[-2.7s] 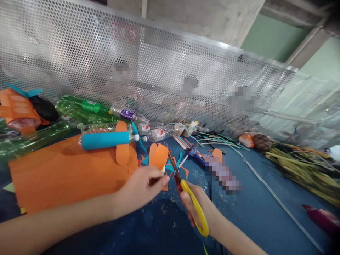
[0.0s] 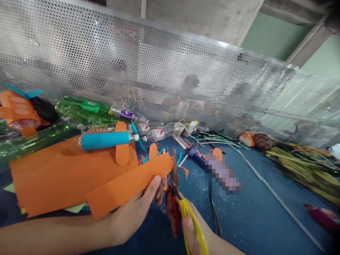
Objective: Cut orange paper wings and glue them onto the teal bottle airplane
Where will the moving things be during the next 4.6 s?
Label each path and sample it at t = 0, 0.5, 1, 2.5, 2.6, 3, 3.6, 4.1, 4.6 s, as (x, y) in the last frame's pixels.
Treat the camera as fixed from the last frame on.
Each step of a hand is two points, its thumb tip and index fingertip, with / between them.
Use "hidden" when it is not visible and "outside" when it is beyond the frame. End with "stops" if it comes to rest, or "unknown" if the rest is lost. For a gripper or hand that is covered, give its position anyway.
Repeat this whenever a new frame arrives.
orange paper strip: (130, 185) (130, 179) (128, 174) (134, 155) (136, 155) (136, 151) (136, 158) (136, 160) (137, 161)
left hand: (159, 177)/(157, 200) (155, 169)/(156, 187) (152, 168)/(156, 183) (153, 158)/(155, 174) (153, 157)/(157, 171) (156, 158)/(158, 167) (162, 166)/(164, 179) (162, 167)/(166, 182) (163, 167)/(166, 181)

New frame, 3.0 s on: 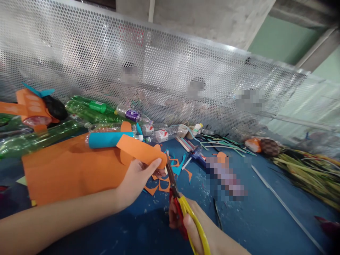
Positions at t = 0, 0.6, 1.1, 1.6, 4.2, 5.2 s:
orange paper strip: (142, 152) (142, 158) (142, 160) (143, 161) (143, 156) (148, 147)
left hand: (161, 159)/(163, 168) (168, 167)/(169, 180) (167, 168)/(171, 183) (168, 168)/(171, 183) (165, 165)/(168, 174) (160, 156)/(161, 160)
right hand: (184, 215)/(176, 221) (187, 226)/(171, 217) stops

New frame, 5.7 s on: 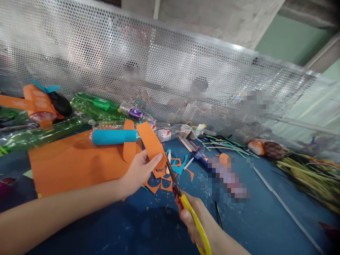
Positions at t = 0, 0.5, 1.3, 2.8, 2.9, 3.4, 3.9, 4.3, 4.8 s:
yellow and red scissors: (182, 198) (181, 198) (183, 200) (184, 198) (192, 191) (196, 185) (193, 185) (210, 173) (212, 173)
orange paper strip: (151, 144) (151, 145) (155, 144) (154, 151) (157, 156) (163, 168) (163, 168) (168, 163) (168, 184)
left hand: (164, 155)/(164, 157) (163, 154)/(162, 158) (168, 165)/(170, 165) (169, 165)/(171, 168) (171, 169)/(172, 171) (170, 169)/(173, 173) (163, 154)/(165, 156) (158, 154)/(156, 153) (173, 177)/(172, 178)
right hand: (181, 211)/(180, 214) (181, 212)/(180, 215) (187, 221)/(179, 220) (178, 203)/(181, 208) (176, 195)/(183, 199) (177, 187)/(188, 188) (174, 193)/(185, 191) (191, 174)/(199, 175) (193, 171)/(200, 174)

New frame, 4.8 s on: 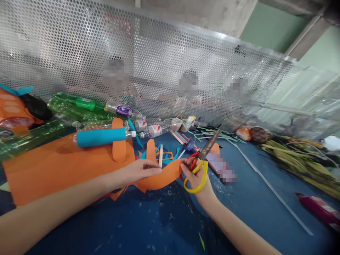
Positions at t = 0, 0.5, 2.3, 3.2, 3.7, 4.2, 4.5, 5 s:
yellow and red scissors: (200, 162) (197, 166) (191, 167) (189, 166) (186, 173) (182, 181) stops
orange paper strip: (159, 178) (158, 175) (154, 169) (155, 168) (150, 155) (158, 162) (160, 165) (149, 154)
left hand: (162, 171)/(163, 172) (163, 173)/(163, 177) (155, 163)/(156, 164) (155, 163)/(157, 163) (151, 149)/(151, 148) (158, 155)/(155, 159) (161, 158)/(158, 162) (152, 148)/(153, 152)
right hand: (182, 163)/(189, 164) (179, 165)/(186, 169) (185, 162)/(181, 169) (184, 164)/(182, 174) (181, 174)/(177, 178) (179, 181)/(178, 196) (176, 184)/(177, 200) (175, 185)/(176, 189)

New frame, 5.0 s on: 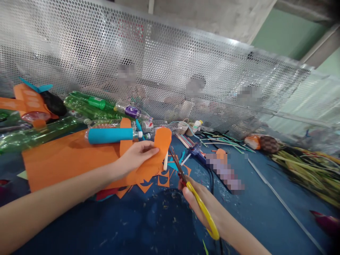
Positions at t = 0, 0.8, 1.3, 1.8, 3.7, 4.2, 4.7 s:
yellow and red scissors: (188, 185) (183, 191) (183, 191) (181, 190) hidden (191, 184) (191, 185)
orange paper strip: (157, 154) (160, 167) (160, 167) (157, 167) (137, 154) stops
left hand: (160, 149)/(160, 153) (164, 164)/(166, 166) (164, 164)/(165, 167) (163, 164)/(163, 166) (173, 154)/(172, 154) (175, 151)/(172, 149) (175, 152)/(173, 149)
right hand: (182, 188)/(182, 192) (175, 197)/(179, 198) (174, 197)/(181, 202) (172, 194)/(183, 203) unknown

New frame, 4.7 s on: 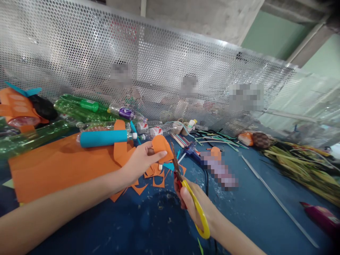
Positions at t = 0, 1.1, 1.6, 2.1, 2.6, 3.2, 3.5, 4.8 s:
yellow and red scissors: (184, 184) (184, 182) (185, 182) (184, 180) (183, 182) (184, 181) (184, 182) (190, 171)
small rounded orange paper wing: (163, 149) (162, 148) (162, 148) (161, 148) (164, 150) (165, 153) (165, 153) (167, 177)
left hand: (167, 152)/(166, 149) (167, 151)/(167, 147) (167, 151)/(166, 148) (166, 151)/(165, 148) (168, 153)/(167, 155) (171, 156)/(168, 158) (171, 156)/(168, 159) (166, 176)/(166, 172)
right hand: (179, 186)/(178, 195) (177, 185)/(183, 195) (178, 184)/(185, 195) (177, 183)/(187, 194) (177, 186)/(179, 196) (177, 185)/(182, 195) (177, 184)/(180, 193) (175, 179)/(182, 177)

